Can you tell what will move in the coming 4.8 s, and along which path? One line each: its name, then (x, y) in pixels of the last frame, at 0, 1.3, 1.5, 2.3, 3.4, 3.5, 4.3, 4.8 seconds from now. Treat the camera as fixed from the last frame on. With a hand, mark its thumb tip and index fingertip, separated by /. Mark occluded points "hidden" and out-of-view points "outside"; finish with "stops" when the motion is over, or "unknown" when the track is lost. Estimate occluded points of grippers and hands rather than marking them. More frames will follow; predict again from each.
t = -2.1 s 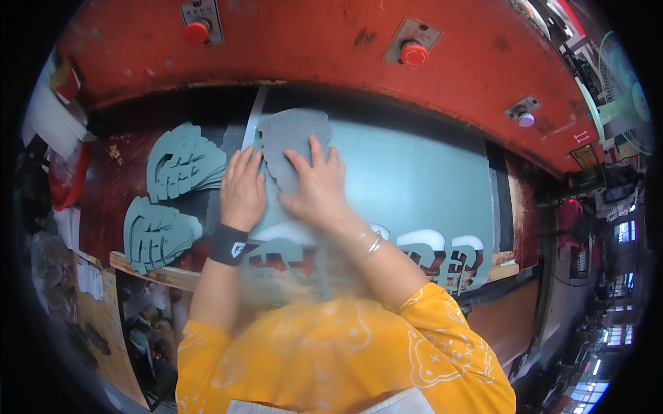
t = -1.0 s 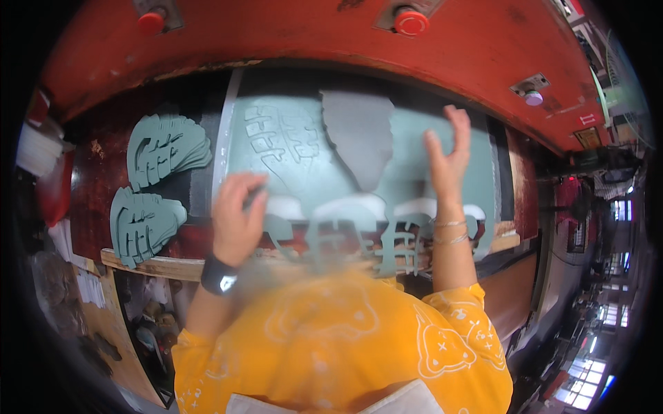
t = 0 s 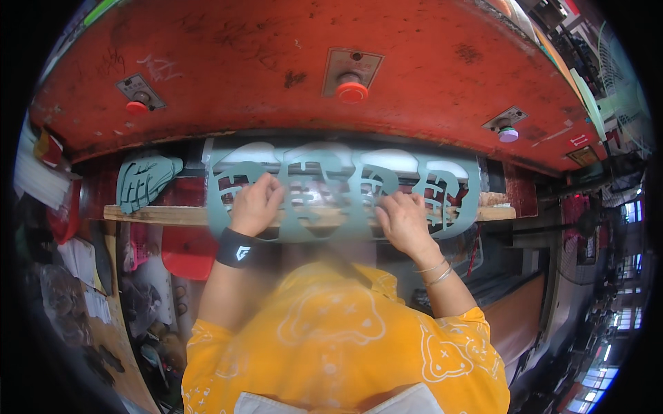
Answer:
gray cutting die: hidden (392, 119) (418, 125) (415, 149) hidden hidden (434, 129) (457, 142)
large green sheet with cutouts: (342, 166) (386, 157) (386, 157) (384, 173) (380, 193) (381, 190) (394, 158) (394, 158)
left hand: (281, 190)/(274, 191) (325, 146)/(330, 128) (327, 143)/(331, 124) (350, 222)/(348, 220) (350, 225)/(344, 226) (351, 228)/(345, 228) (356, 168)/(361, 146) (375, 161)/(379, 138)
right hand: (380, 212)/(381, 204) (391, 151)/(394, 125) (416, 154)/(421, 130) (497, 119)/(520, 122) (415, 238)/(416, 223) (417, 240)/(416, 226) (431, 158)/(435, 136) (447, 168)/(455, 150)

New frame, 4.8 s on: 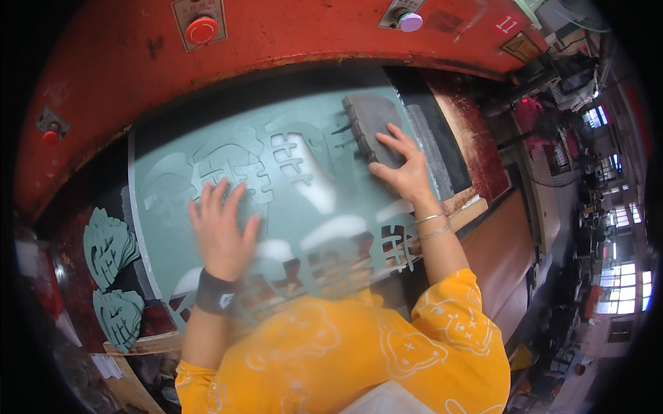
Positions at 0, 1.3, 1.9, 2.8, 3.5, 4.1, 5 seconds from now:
gray cutting die: (377, 131) (391, 164) (391, 184) (390, 207) (458, 243) (472, 251) (472, 251)
large green sheet with cutouts: (290, 191) (298, 213) (360, 248) (395, 322) (395, 322) (362, 313) (397, 301)
left hand: (261, 213)/(253, 180) (259, 301)/(256, 296) (250, 282)/(241, 285) (291, 312)/(285, 305) (386, 279)/(375, 250) (214, 379)/(199, 369) (405, 307)/(427, 295)
right hand: (374, 168)/(380, 136) (451, 81)/(488, 78) (422, 204)/(419, 206) (388, 240)/(404, 205) (458, 252)/(458, 220) (453, 279)/(458, 272) (440, 288)/(442, 288)

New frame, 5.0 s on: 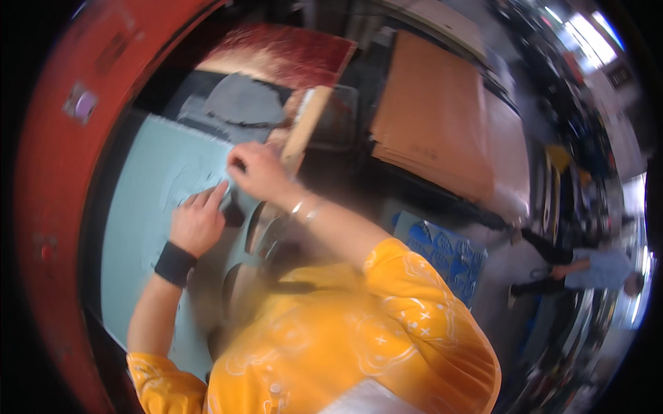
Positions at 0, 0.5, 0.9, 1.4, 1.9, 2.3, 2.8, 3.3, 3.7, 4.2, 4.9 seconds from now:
large green sheet with cutouts: (166, 223) (161, 255) (174, 260) (175, 261) (164, 282) (164, 282) (163, 307) (149, 330) (159, 392) (159, 392) (150, 320)
bunch of green cut pieces: (202, 186) (168, 195) (144, 194) (165, 249) (165, 240) (140, 246) (71, 271) (165, 317) (141, 296) (139, 297) (99, 302)
left hand: (219, 218)/(223, 188) (151, 195)/(163, 176) (114, 185)/(122, 170) (199, 279)/(191, 243) (147, 238)/(161, 228) (125, 230)/(143, 222) unknown
right hand: (232, 168)/(235, 166) (188, 204)/(197, 185) (223, 171)/(222, 164) (236, 171)/(233, 168) (208, 197)/(193, 182) (160, 252)/(152, 241) (198, 260)/(201, 251) (204, 240)/(209, 231) (171, 230)/(157, 223) (146, 295)/(143, 292) (195, 316)/(191, 315)

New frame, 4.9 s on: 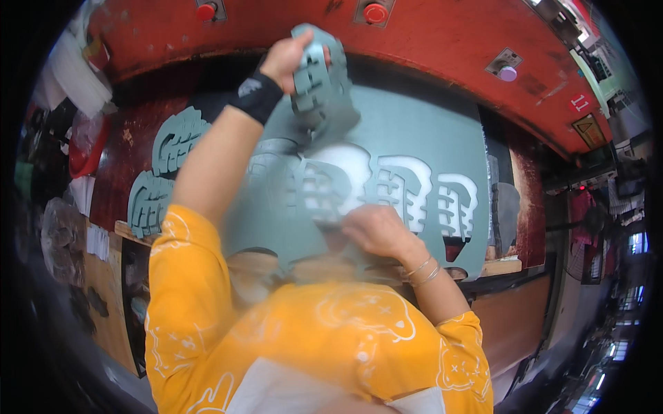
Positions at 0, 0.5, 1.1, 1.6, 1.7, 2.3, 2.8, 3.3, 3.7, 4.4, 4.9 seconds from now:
large green sheet with cutouts: (357, 186) (335, 187) (322, 187) (330, 181) (330, 181) (330, 181) (326, 166) (332, 177) (331, 178) (363, 188) (382, 177)
bunch of green cut pieces: (323, 88) (260, 159) (277, 191) (239, 132) (234, 141) (245, 117) (175, 66) (112, 128) (158, 206) stops
left hand: (310, 30)/(328, 45) (265, 188)/(293, 172) (294, 225)/(306, 205) (225, 120)/(239, 110) (228, 123)/(245, 116) (227, 78)/(242, 87) (160, 17)/(182, 22) (104, 117)/(106, 118) (226, 236)/(209, 214) (235, 183)/(229, 160) (222, 188)/(219, 167)
right hand: (349, 226)/(347, 220) (318, 252)/(309, 241) (322, 226)/(322, 222) (282, 161)/(272, 141) (264, 156)/(253, 131) (277, 191)/(273, 187) (296, 227)/(296, 220) (386, 197)/(387, 193) (481, 217)/(495, 200) (476, 264)/(479, 256) (482, 224)/(500, 202)

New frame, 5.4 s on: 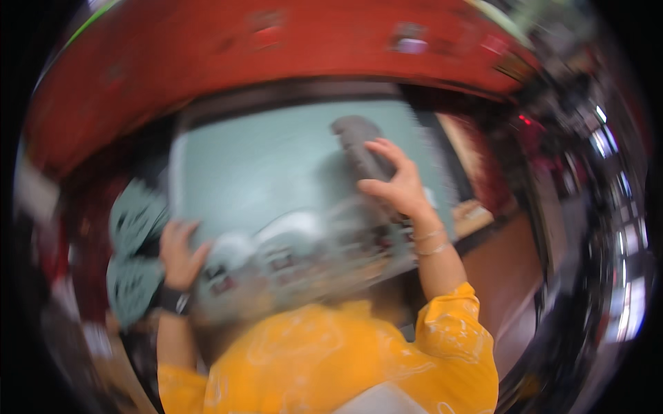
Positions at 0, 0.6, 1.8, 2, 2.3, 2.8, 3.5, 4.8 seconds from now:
gray cutting die: (365, 153) (208, 165) (243, 207) (250, 208) hidden hidden hidden (316, 290)
large green sheet with cutouts: (300, 197) (275, 193) (300, 227) (302, 235) (305, 248) (311, 256) (313, 257) (322, 331)
left hand: (205, 246)/(194, 225) (225, 243)/(211, 231) (268, 292)/(258, 291) (266, 289)/(255, 295) (267, 291)/(255, 295) (264, 291)/(253, 297) (267, 306)/(259, 307) (264, 328)/(236, 307)
right hand: (365, 188)/(369, 146) (226, 200)/(217, 169) (243, 219)/(259, 190) (261, 233)/(269, 205) (520, 159)/(540, 148) (374, 258)/(373, 242) (368, 286)/(369, 265) (321, 318)/(317, 295)

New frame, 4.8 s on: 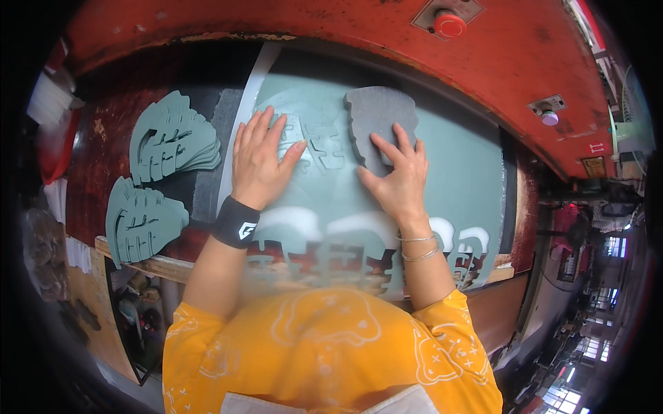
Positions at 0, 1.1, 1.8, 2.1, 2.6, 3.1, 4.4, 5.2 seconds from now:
gray cutting die: (381, 124) hidden hidden (378, 150) (406, 120) (438, 135) hidden (432, 165)
large green sheet with cutouts: (357, 186) (370, 197) (366, 191) (362, 192) (362, 192) (362, 192) (367, 209) (395, 207)
left hand: (301, 147)/(280, 118) (333, 264)/(322, 262) (331, 268)/(322, 266) (342, 224)/(338, 214) (312, 127)/(322, 102) (311, 125)/(320, 101) (347, 265)/(337, 264) (372, 242)/(369, 233)
right hand: (363, 170)/(374, 138) (418, 258)/(419, 248) (394, 285)/(402, 273) (389, 181)/(410, 141) (406, 162)/(414, 119) (422, 175)/(434, 146) (415, 274)/(422, 261) (431, 194)/(451, 161)

